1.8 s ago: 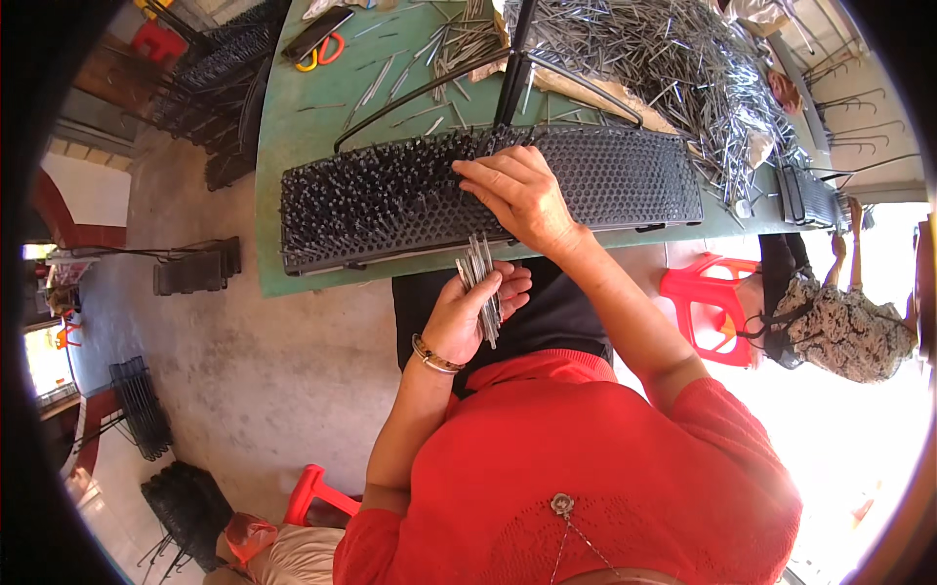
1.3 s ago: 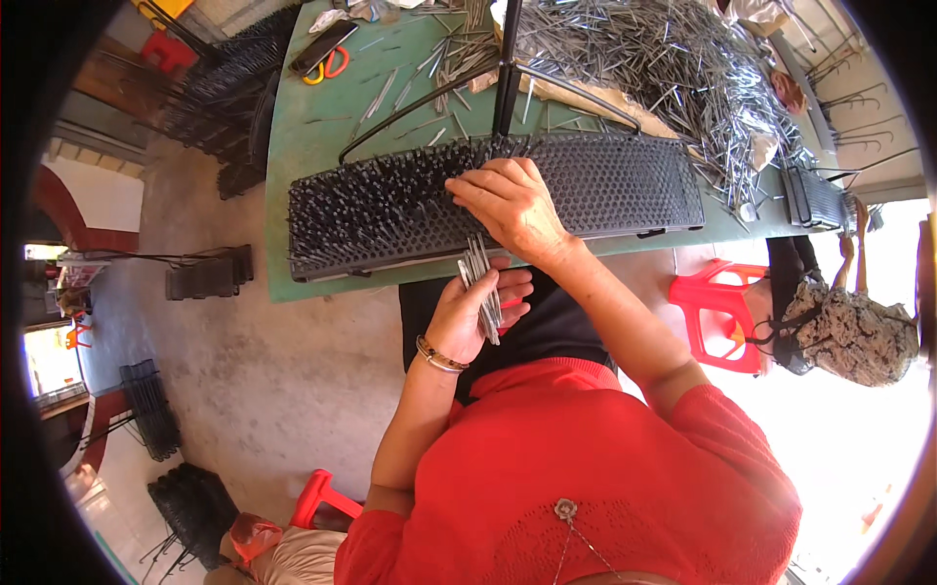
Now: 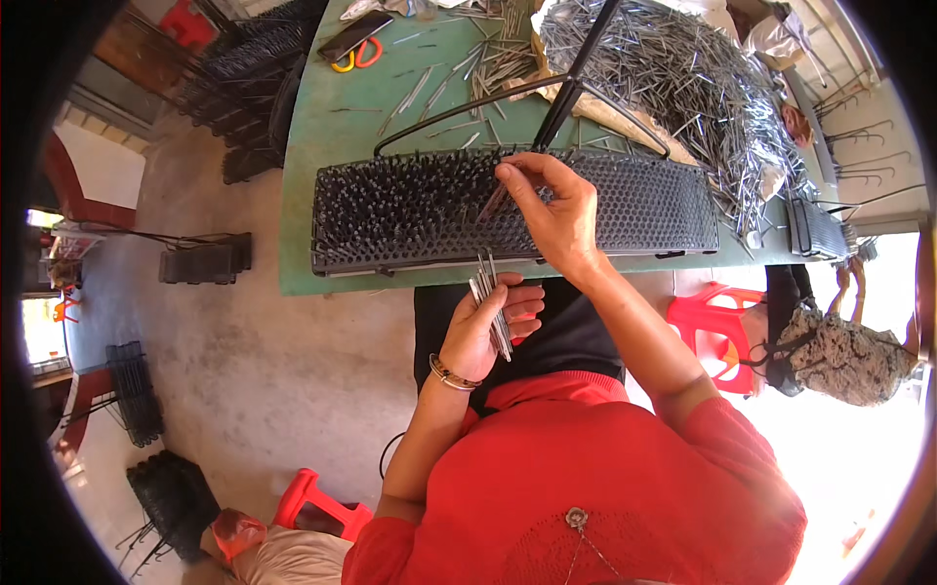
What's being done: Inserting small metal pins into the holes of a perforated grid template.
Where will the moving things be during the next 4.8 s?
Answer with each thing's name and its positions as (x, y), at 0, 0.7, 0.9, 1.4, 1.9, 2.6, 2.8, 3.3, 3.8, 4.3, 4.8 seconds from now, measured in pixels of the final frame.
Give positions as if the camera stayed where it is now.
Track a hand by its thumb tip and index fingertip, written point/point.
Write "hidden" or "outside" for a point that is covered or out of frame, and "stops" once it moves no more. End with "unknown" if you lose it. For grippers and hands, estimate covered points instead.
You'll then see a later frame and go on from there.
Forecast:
bundle of thin metal pins: (492, 307) (497, 315) (497, 315) (503, 315) (505, 321) (504, 323) (504, 309) (558, 298) (579, 286) stops
small pinch of metal pins: hidden hidden hidden hidden hidden hidden hidden (586, 248) (611, 149) (598, 149) hidden
left hand: (497, 286)/(518, 279) (510, 304)/(528, 290) (510, 303)/(528, 290) (516, 301)/(535, 289) (518, 304)/(535, 293) (518, 305)/(537, 296) (519, 294)/(538, 283) (573, 281)/(586, 277) (594, 268)/(606, 269) (592, 270)/(605, 274) (593, 274)/(609, 277)
right hand: (506, 173)/(509, 163) (502, 183)/(508, 169) (502, 184)/(508, 170) (494, 190)/(500, 174) (496, 187)/(502, 173) (484, 212)/(481, 194) (516, 228)/(516, 216) (592, 229)/(582, 233) (625, 141)/(630, 127) (609, 142)/(614, 129) (592, 157)/(597, 140)

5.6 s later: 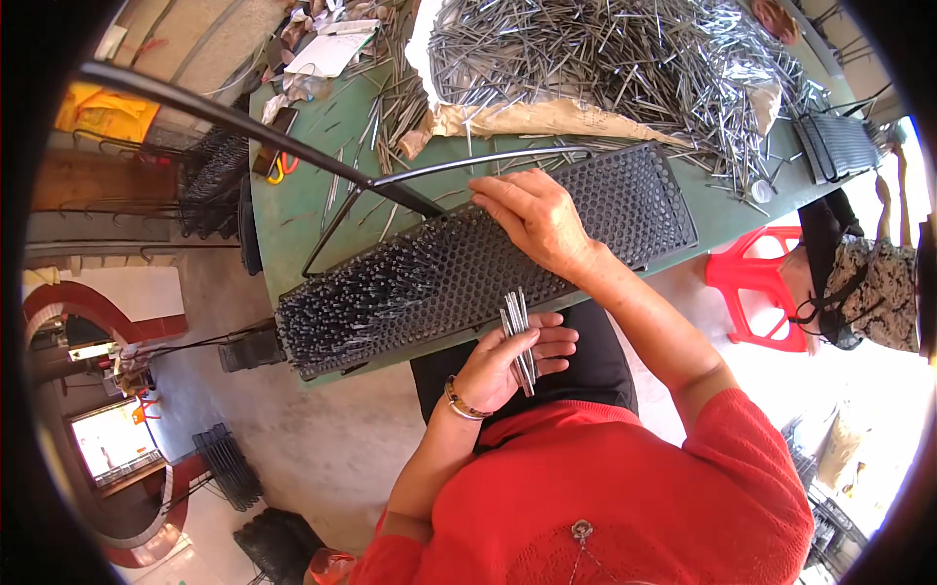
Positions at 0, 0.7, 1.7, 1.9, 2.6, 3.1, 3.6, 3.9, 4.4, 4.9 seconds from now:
small pinch of metal pins: hidden hidden (548, 284) (546, 288) (513, 186) (492, 199) (488, 203) hidden hidden hidden
left hand: (532, 332)/(558, 319) (520, 336)/(550, 326) (530, 304)/(557, 296) (532, 301)/(557, 295) (532, 315)/(559, 315) (536, 325)/(557, 319) unknown
right hand: (483, 207)/(476, 190) (510, 267)/(511, 250) (552, 249)/(550, 255) (547, 253)/(546, 258) (523, 163)/(524, 151) (504, 187)/(502, 170) (503, 198)/(496, 180) (501, 194)/(497, 175) (502, 185)/(499, 167) (507, 198)/(506, 177)

